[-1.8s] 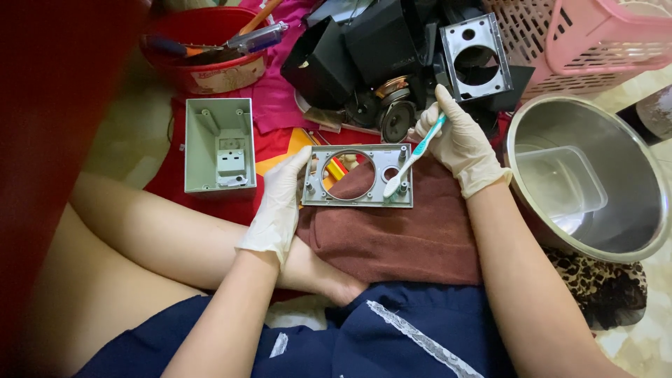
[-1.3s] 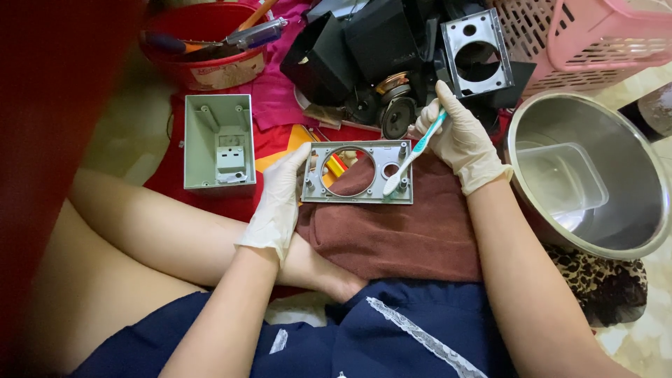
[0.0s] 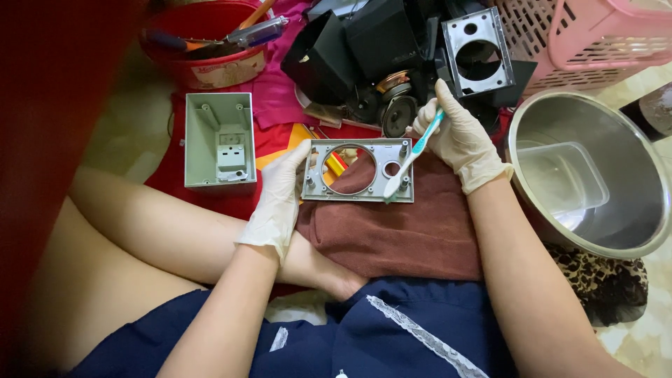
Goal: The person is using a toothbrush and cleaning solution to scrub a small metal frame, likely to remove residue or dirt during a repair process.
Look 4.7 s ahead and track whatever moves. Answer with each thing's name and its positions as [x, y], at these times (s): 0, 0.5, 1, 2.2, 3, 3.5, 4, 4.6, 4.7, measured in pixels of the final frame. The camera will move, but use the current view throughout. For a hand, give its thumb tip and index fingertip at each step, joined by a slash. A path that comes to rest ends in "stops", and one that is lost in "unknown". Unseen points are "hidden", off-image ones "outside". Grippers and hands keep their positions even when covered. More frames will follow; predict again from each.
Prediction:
gray rectangular speaker frame: [358, 170] [370, 167] [369, 158] [358, 157] stops
teal and white toothbrush: [416, 151] [414, 147] [417, 133] [412, 136] stops
left hand: [307, 142]/[308, 147] [319, 131]/[330, 146] [306, 127]/[320, 148] [293, 127]/[317, 140] stops
right hand: [447, 75]/[433, 117] [448, 76]/[432, 113] [469, 73]/[450, 106] [456, 74]/[440, 107] stops

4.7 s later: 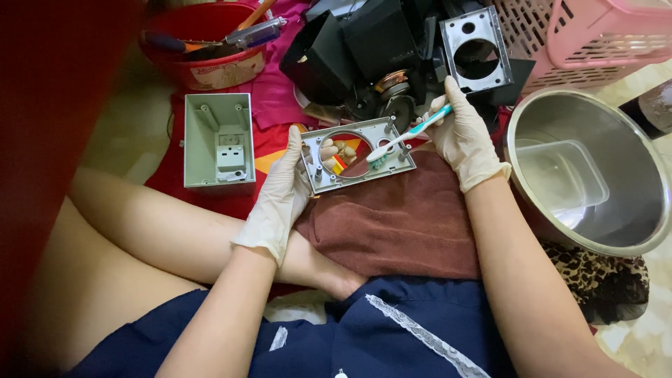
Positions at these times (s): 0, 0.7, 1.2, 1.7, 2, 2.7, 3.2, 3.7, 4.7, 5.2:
gray rectangular speaker frame: [357, 155] [358, 155] [359, 154] [359, 156] [361, 157] [359, 156] [360, 158] [362, 159] [365, 160] [374, 151]
teal and white toothbrush: [410, 133] [410, 132] [409, 131] [399, 141] [396, 142] [395, 137] [385, 146] [389, 146] [383, 143] [383, 137]
left hand: [292, 126]/[316, 138] [292, 126]/[316, 138] [293, 126]/[319, 139] [295, 128]/[319, 140] [296, 128]/[320, 140] [294, 128]/[320, 140] [295, 130]/[320, 142] [298, 130]/[323, 142] [307, 131]/[314, 150] [313, 133]/[322, 153]
right hand: [453, 70]/[439, 103] [453, 71]/[439, 103] [451, 70]/[436, 103] [442, 76]/[426, 107] [439, 78]/[424, 108] [434, 85]/[422, 111] [427, 91]/[412, 116] [429, 89]/[413, 116] [432, 88]/[406, 113] [436, 90]/[414, 109]

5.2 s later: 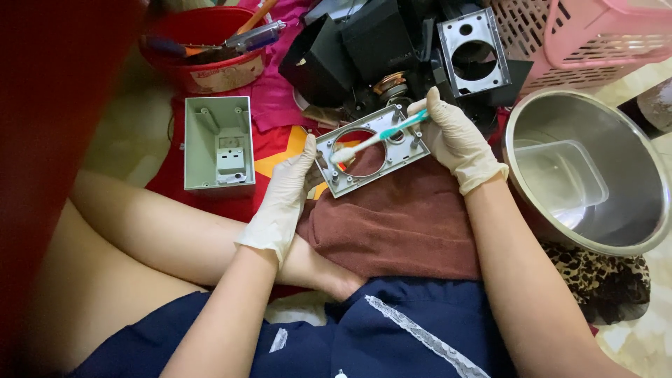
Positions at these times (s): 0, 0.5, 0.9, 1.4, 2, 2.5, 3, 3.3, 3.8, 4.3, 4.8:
left hand: [310, 132]/[320, 153] [323, 139]/[329, 157] [324, 141]/[329, 161] [323, 142]/[328, 163] [323, 142]/[329, 160] [325, 141]/[331, 160] [326, 133]/[335, 156] [327, 139]/[333, 160] stops
right hand: [434, 89]/[412, 108] [423, 80]/[405, 106] [411, 97]/[423, 122] [410, 95]/[420, 123] [409, 99]/[419, 118] [414, 98]/[426, 121] [413, 98]/[423, 118] [417, 94]/[428, 120] [415, 93]/[424, 117] [411, 99]/[422, 121] [412, 104]/[423, 114]

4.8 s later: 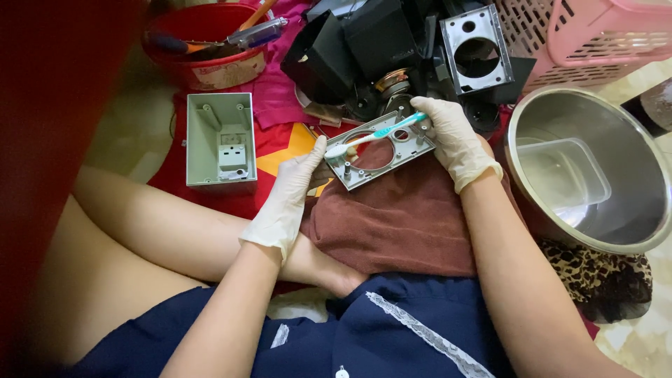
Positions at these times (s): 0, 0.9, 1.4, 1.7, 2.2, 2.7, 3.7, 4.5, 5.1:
gray rectangular speaker frame: [379, 150] [382, 150] [385, 157] [385, 146] [388, 197] [385, 194] [390, 197] [385, 185] [381, 185]
teal and white toothbrush: [376, 134] [383, 135] [399, 111] [420, 91] [424, 123] [398, 134] [395, 128] [397, 127] [388, 134]
left hand: [322, 139]/[330, 158] [327, 138]/[332, 159] [326, 145]/[331, 161] [322, 136]/[328, 146] [337, 139]/[344, 169] [352, 176]/[335, 169] [344, 148]/[342, 161] [331, 141]/[339, 161] [328, 142]/[334, 160]
right hand: [413, 101]/[424, 111] [417, 103]/[427, 112] [446, 88]/[457, 114] [469, 76]/[474, 112] [462, 73]/[465, 114] [427, 73]/[435, 110] [423, 80]/[432, 113] [429, 84]/[437, 117] [424, 83]/[432, 116]

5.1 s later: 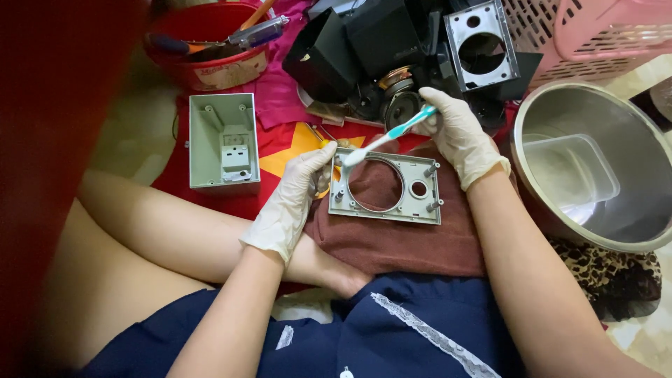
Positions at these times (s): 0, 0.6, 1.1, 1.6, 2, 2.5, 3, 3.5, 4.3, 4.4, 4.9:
teal and white toothbrush: [392, 134] [398, 126] [400, 125] [398, 129] [395, 129] [406, 123] [402, 123] [401, 126] [404, 125] [394, 138] [399, 139]
right hand: [427, 83]/[435, 117] [431, 80]/[440, 116] [436, 79]/[446, 114] [429, 84]/[440, 118] [426, 85]/[438, 116] [436, 79]/[450, 115] stops

